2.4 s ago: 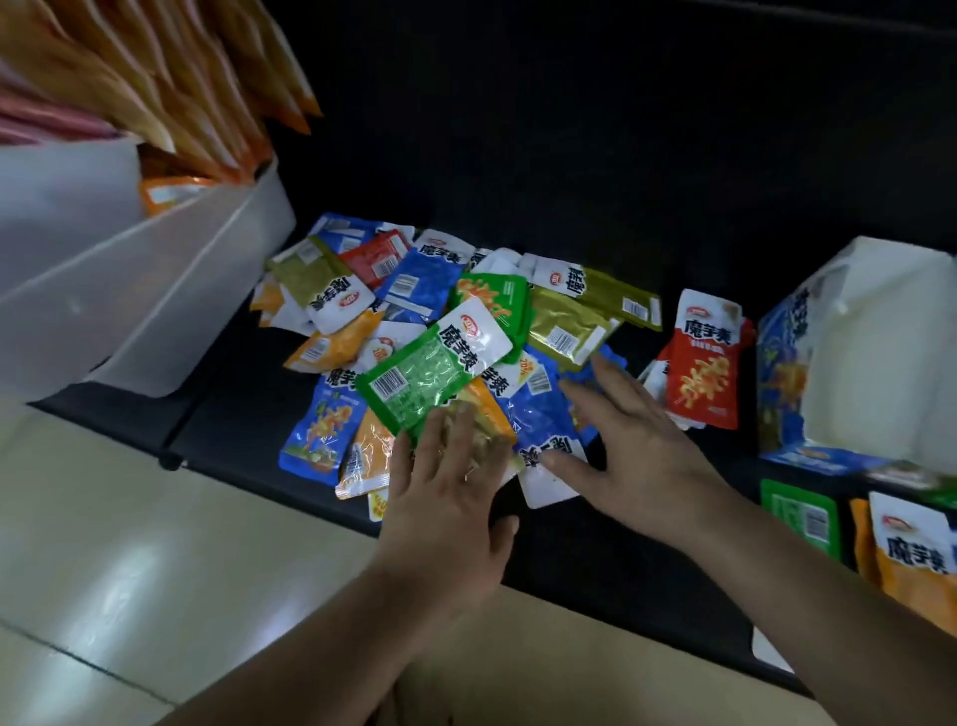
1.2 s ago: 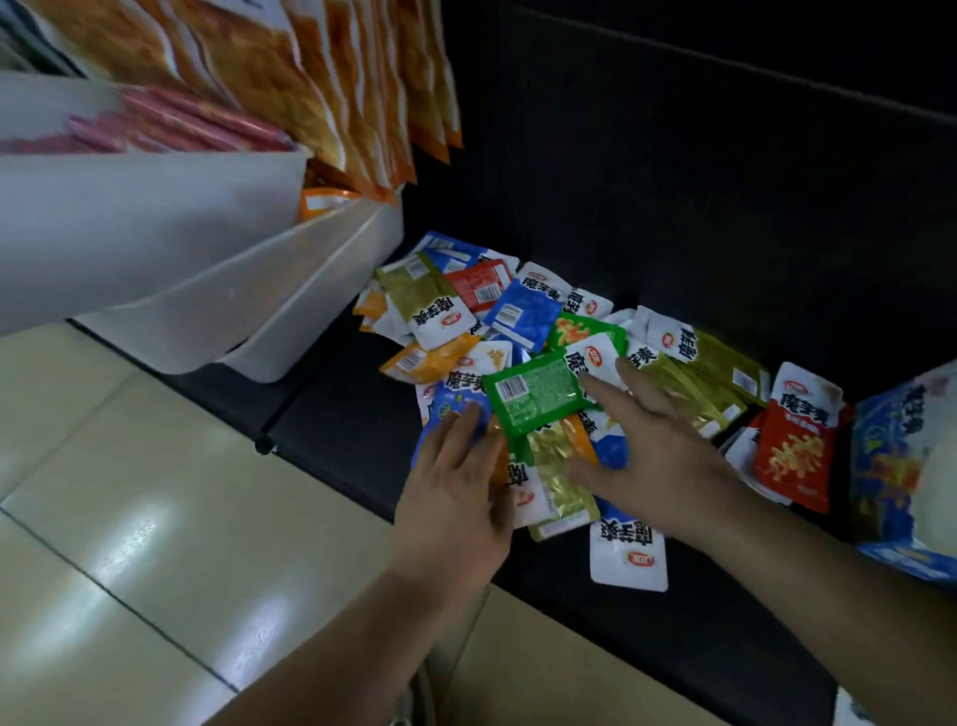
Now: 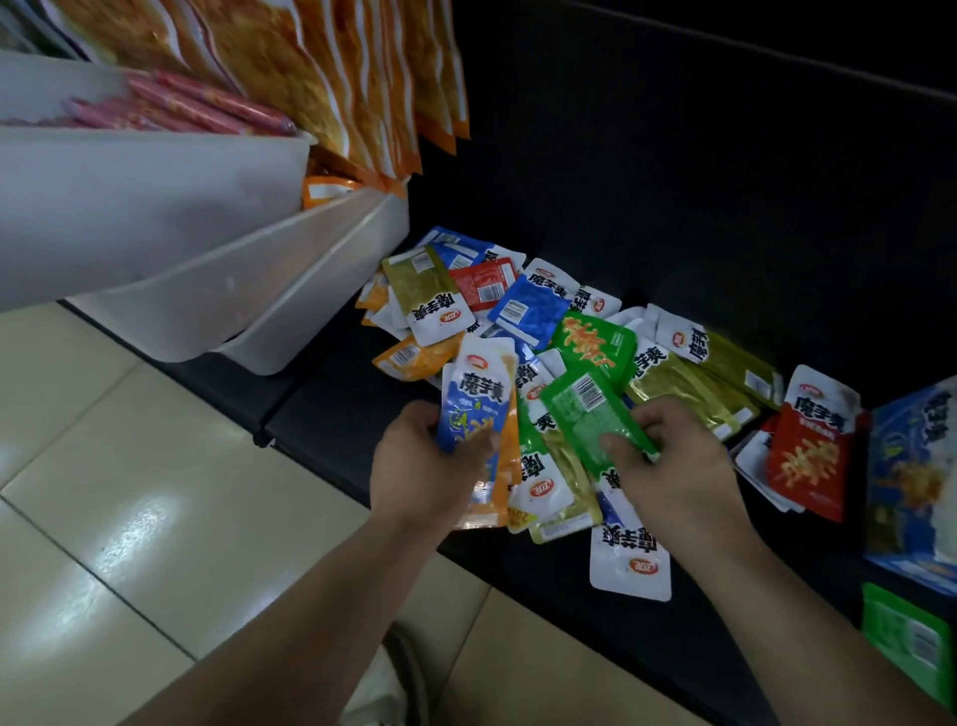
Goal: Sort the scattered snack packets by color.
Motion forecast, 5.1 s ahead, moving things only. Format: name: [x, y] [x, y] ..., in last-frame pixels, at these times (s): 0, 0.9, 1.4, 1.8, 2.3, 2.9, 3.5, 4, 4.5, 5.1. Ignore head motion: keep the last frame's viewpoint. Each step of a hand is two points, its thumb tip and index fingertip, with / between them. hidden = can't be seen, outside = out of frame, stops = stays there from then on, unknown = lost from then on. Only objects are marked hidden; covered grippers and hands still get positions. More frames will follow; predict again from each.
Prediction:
green snack packet: [598, 427] [752, 531] outside [905, 688] [900, 634] stops
blue snack packet: [476, 412] [603, 467] [806, 641] [796, 623] [903, 715] outside outside outside stops
orange snack packet: [501, 467] [649, 532] [837, 719] [831, 702] outside outside outside outside outside outside
left hand: [494, 431]/[465, 430] [633, 478]/[633, 471] [849, 662]/[843, 645] [837, 649]/[825, 629] outside/[919, 713] outside outside outside outside/[907, 684] [617, 552]/[620, 513]
right hand: [603, 435]/[624, 426] [747, 553]/[771, 521] outside [890, 683]/outside outside outside outside outside outside [659, 537]/[662, 498]

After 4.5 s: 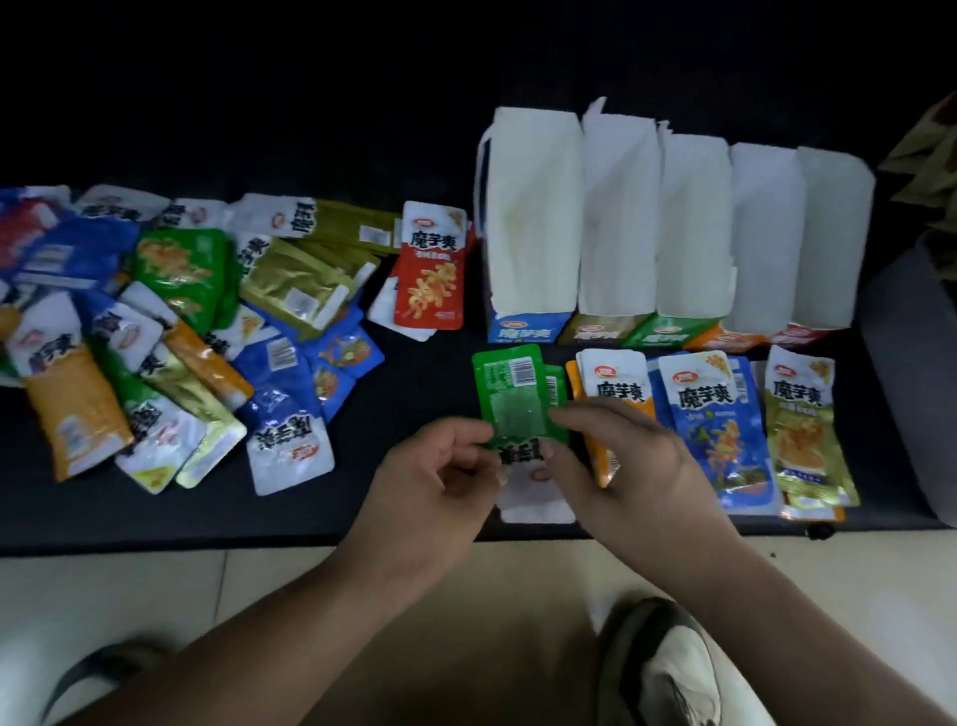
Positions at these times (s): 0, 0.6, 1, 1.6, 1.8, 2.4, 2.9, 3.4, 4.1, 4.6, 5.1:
gold snack packet: [194, 412] [194, 412] [194, 412] [194, 412] [193, 371] [253, 383] [209, 376] [246, 402] [468, 484] [511, 473] [581, 450]
orange snack packet: [190, 344] [190, 344] [190, 344] [190, 344] [205, 339] [271, 307] [243, 378] [328, 384] [569, 489] [669, 436] [629, 422]
orange snack packet: [67, 386] [67, 386] [109, 389] [176, 423] [168, 427] [151, 409] [138, 429] stops
left hand: [500, 469]/[498, 430] [223, 457]/[231, 418] [234, 498]/[214, 425] [213, 482]/[170, 417] [193, 480]/[155, 422] [174, 459]/[154, 407] [215, 399]/[242, 386] [265, 410]/[275, 383] [482, 482]/[479, 462] [504, 512]/[513, 467] [573, 488]/[572, 459]
right hand: [555, 445]/[554, 417] [296, 419]/[292, 381] [262, 403]/[290, 376] [219, 396]/[231, 354] [194, 401]/[220, 334] [241, 371]/[260, 344] [242, 355]/[221, 387] [309, 396]/[327, 382] [567, 478]/[610, 505] [696, 438]/[713, 430] [666, 422]/[692, 389]

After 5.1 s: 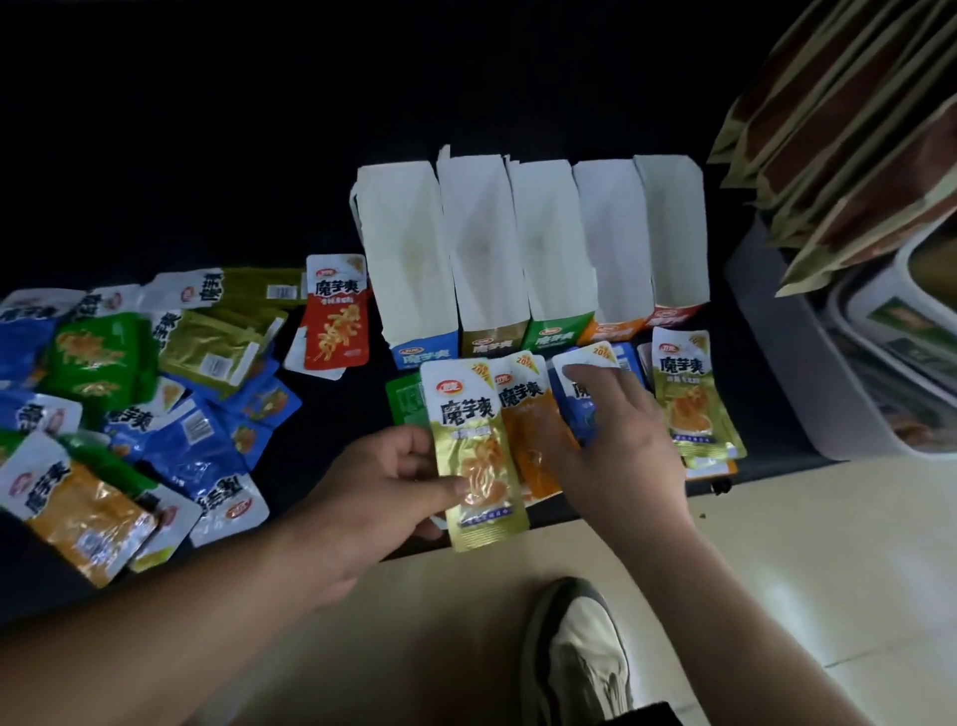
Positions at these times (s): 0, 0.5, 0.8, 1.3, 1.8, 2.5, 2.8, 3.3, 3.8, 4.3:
gold snack packet: [473, 452] [656, 394] [676, 397] [677, 385] [694, 392] stops
blue snack packets: [206, 464] [206, 464] [206, 464] [206, 464] [206, 464] [182, 471] [179, 488] [219, 484] [285, 474] [294, 467]
left hand: [465, 488]/[462, 462] [560, 417]/[566, 398] [570, 439]/[578, 413] [533, 451]/[542, 424] [364, 479]/[370, 435] [229, 534]/[171, 448] [208, 544]/[162, 490] [226, 546]/[228, 493] [291, 534]/[291, 482] [297, 523]/[290, 464]
right hand: [543, 414]/[564, 381] [672, 425]/[687, 392] [713, 432]/[707, 408] [679, 416]/[688, 405] [454, 442]/[457, 420] [229, 476]/[211, 402] [251, 519]/[245, 470] [256, 498]/[272, 448] [316, 492]/[309, 461] [314, 460]/[308, 434]

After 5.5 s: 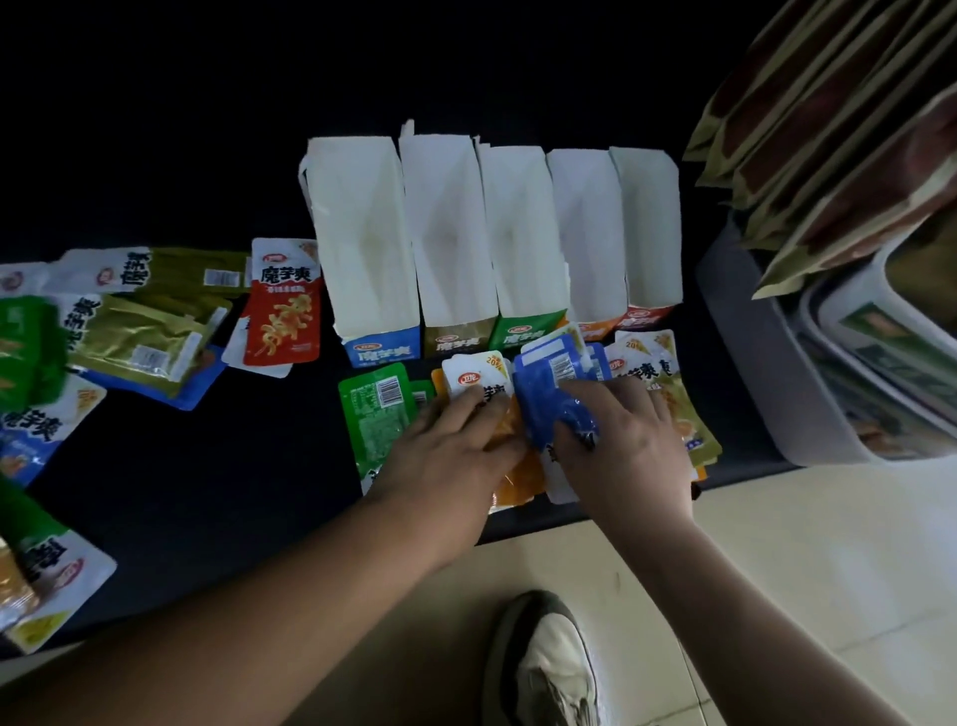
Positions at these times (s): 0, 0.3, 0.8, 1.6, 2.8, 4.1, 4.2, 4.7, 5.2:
orange snack packet: [12, 584] [12, 584] [12, 584] [12, 584] [86, 509] [166, 459] [205, 494] [371, 522] [473, 418]
green snack packet: [45, 561] [45, 561] [45, 561] [45, 561] [106, 585] outside [10, 542] [251, 514] [341, 458]
blue snack packets: [558, 404] [550, 413] [535, 408] stops
left hand: [495, 473]/[534, 422] [481, 479]/[518, 426] [392, 522]/[413, 477] [215, 551]/[232, 487] [47, 569]/[9, 507] outside [35, 531]/[33, 509] [276, 504]/[278, 487] [342, 475]/[331, 428]
right hand: [564, 429]/[570, 390] [555, 439]/[562, 399] [476, 437]/[475, 415] [292, 475]/[285, 439] [26, 544]/[33, 486] [142, 478]/[145, 456] [197, 503]/[175, 493] [376, 532]/[376, 516] [488, 422]/[496, 404]

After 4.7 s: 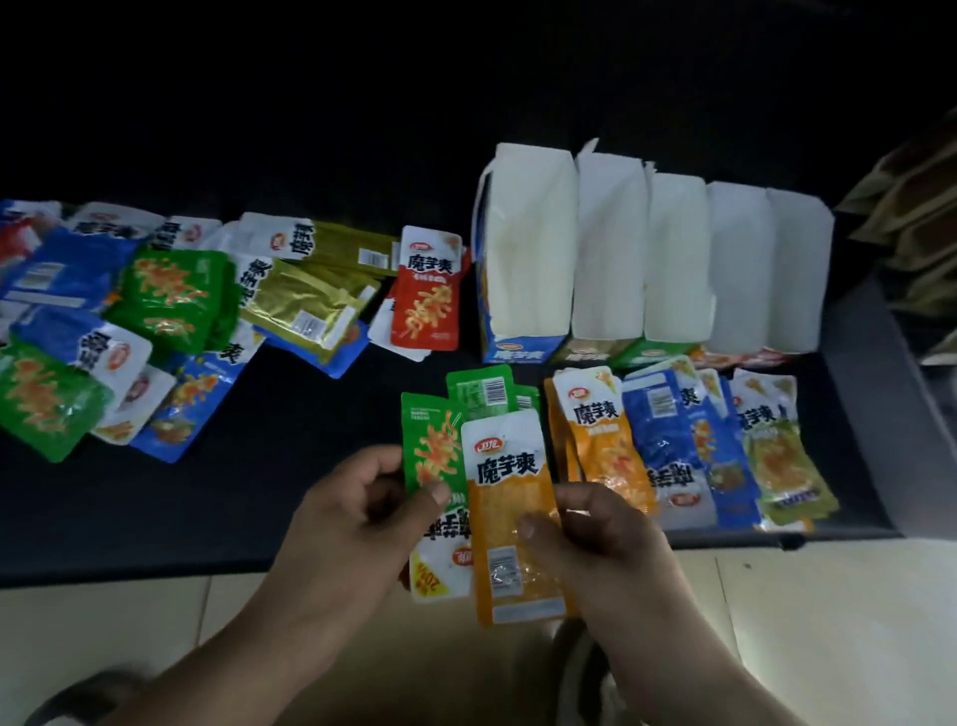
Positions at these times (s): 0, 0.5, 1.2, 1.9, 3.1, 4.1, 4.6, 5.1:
orange snack packet: [513, 516] [602, 433] stops
green snack packet: [437, 491] [496, 451] [440, 427] stops
gold snack packet: hidden hidden hidden [284, 290] [214, 369] [320, 410] [322, 411] [337, 410]
gold snack packet: hidden hidden hidden hidden [221, 413] [243, 440] [276, 471] [239, 464]
gold snack packet: hidden hidden hidden hidden [235, 308] [213, 314] stops
left hand: [442, 484]/[445, 468] [481, 466]/[473, 419] [402, 501]/[403, 455] [213, 417]/[181, 345] [182, 458]/[144, 394] [254, 505]/[226, 440] [278, 527]/[229, 448] [232, 502]/[217, 473]
right hand: [523, 527]/[527, 512] [622, 439]/[627, 423] [439, 454]/[436, 430] [249, 318]/[285, 263] [192, 374]/[207, 318] [321, 440]/[334, 373] [288, 403]/[312, 385] [327, 380]/[321, 354]

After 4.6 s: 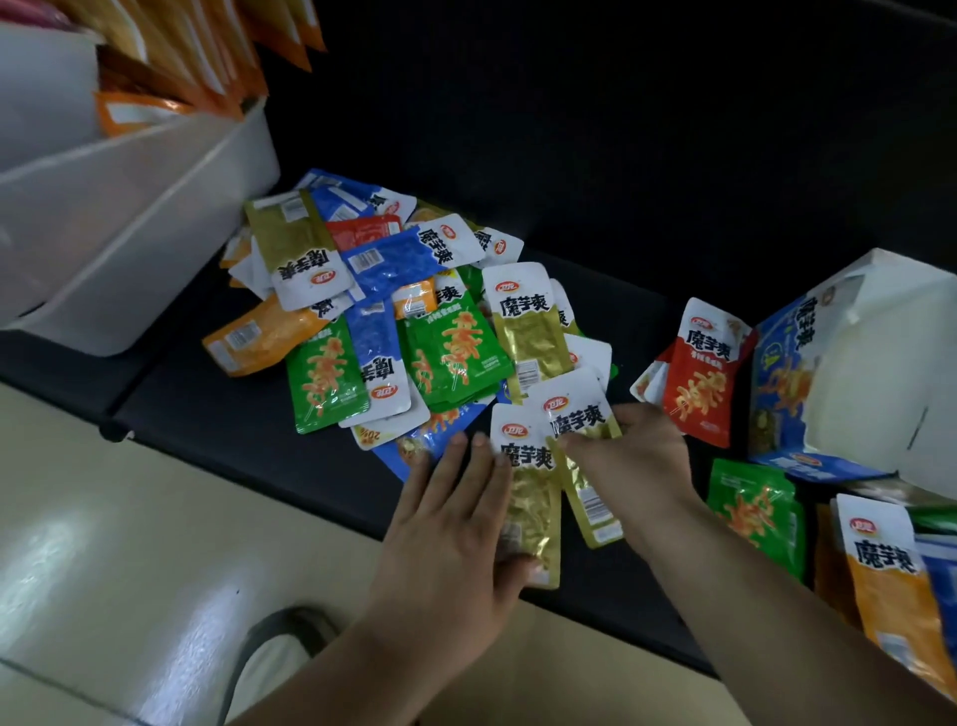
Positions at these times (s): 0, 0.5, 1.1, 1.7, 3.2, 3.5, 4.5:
gold snack packet: [586, 454] [618, 463] [666, 474] [659, 515] [787, 611] outside outside
gold snack packet: [526, 494] [512, 479] [641, 533] [638, 579] hidden hidden hidden
gold snack packet: [588, 364] [588, 364] [582, 392] [578, 503] outside outside hidden
gold snack packet: [529, 332] [529, 332] [531, 324] [551, 354] stops
left hand: [534, 555]/[497, 457] [509, 516]/[509, 486] [565, 457]/[575, 377] [551, 516]/[529, 475] [711, 659]/[804, 555] [932, 709]/outside outside
right hand: [557, 434]/[580, 424] [615, 430]/[620, 404] [661, 461]/[670, 439] [657, 498]/[666, 469] [825, 652]/[794, 565] outside outside

